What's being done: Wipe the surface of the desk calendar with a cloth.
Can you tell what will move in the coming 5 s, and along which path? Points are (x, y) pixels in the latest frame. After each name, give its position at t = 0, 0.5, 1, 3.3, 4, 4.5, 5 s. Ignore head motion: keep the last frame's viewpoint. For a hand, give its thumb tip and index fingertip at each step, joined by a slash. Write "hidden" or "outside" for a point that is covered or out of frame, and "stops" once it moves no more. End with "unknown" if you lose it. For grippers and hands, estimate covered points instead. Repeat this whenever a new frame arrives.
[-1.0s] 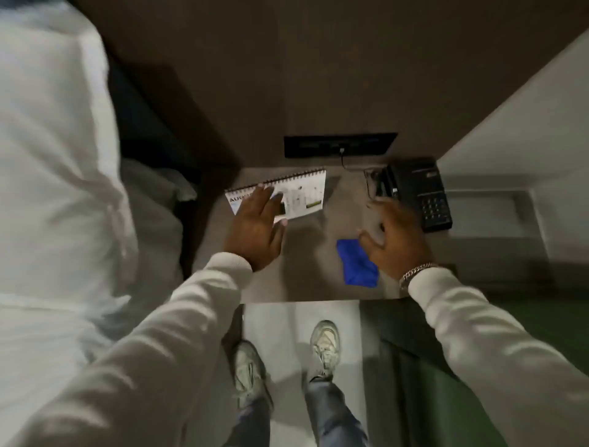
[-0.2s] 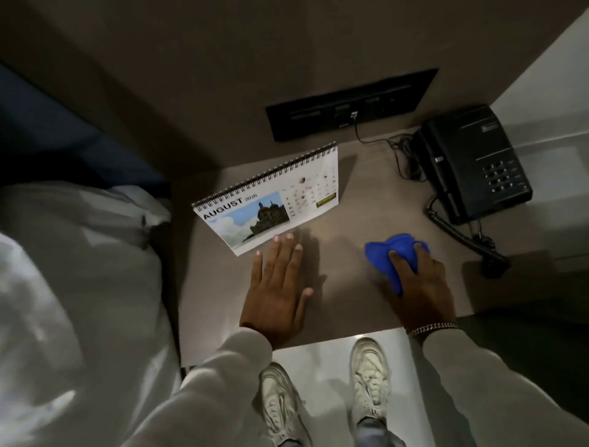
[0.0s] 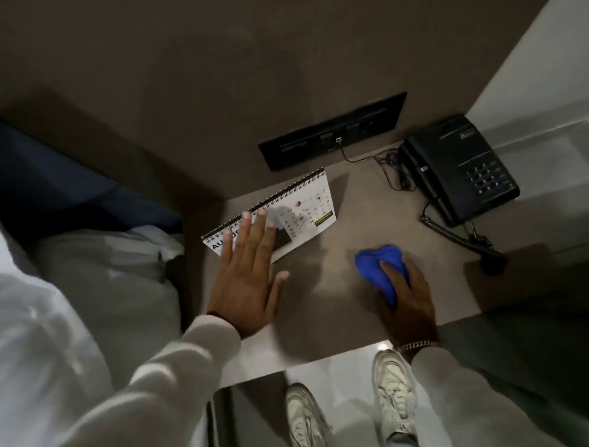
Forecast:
white spiral-bound desk calendar: (279, 219) (283, 229) (283, 222) (288, 227) stops
blue cloth: (381, 271) (317, 268) (291, 239) (318, 225) (313, 215) (323, 206) (270, 260)
left hand: (285, 269)/(271, 223) (276, 241)/(296, 183) (282, 244)/(297, 182) (285, 244)/(300, 186) (282, 243)/(300, 187) stops
right hand: (378, 287)/(386, 267) (309, 276)/(328, 254) (265, 239)/(293, 224) (305, 218)/(326, 210) (293, 215)/(309, 198) (307, 205)/(323, 190) (257, 264)/(272, 244)

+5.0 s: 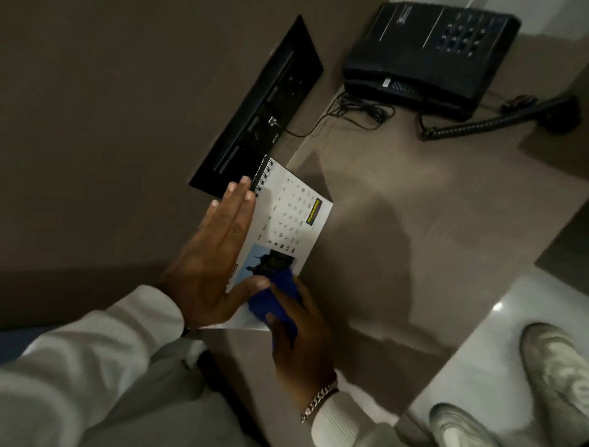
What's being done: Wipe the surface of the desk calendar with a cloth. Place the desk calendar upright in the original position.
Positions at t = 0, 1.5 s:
white spiral-bound desk calendar: (269, 245) (243, 270)
blue cloth: (275, 300) (433, 239)
left hand: (271, 276)/(251, 195) (164, 342)/(199, 310)
right hand: (272, 312)/(272, 279) (242, 162)/(252, 195)

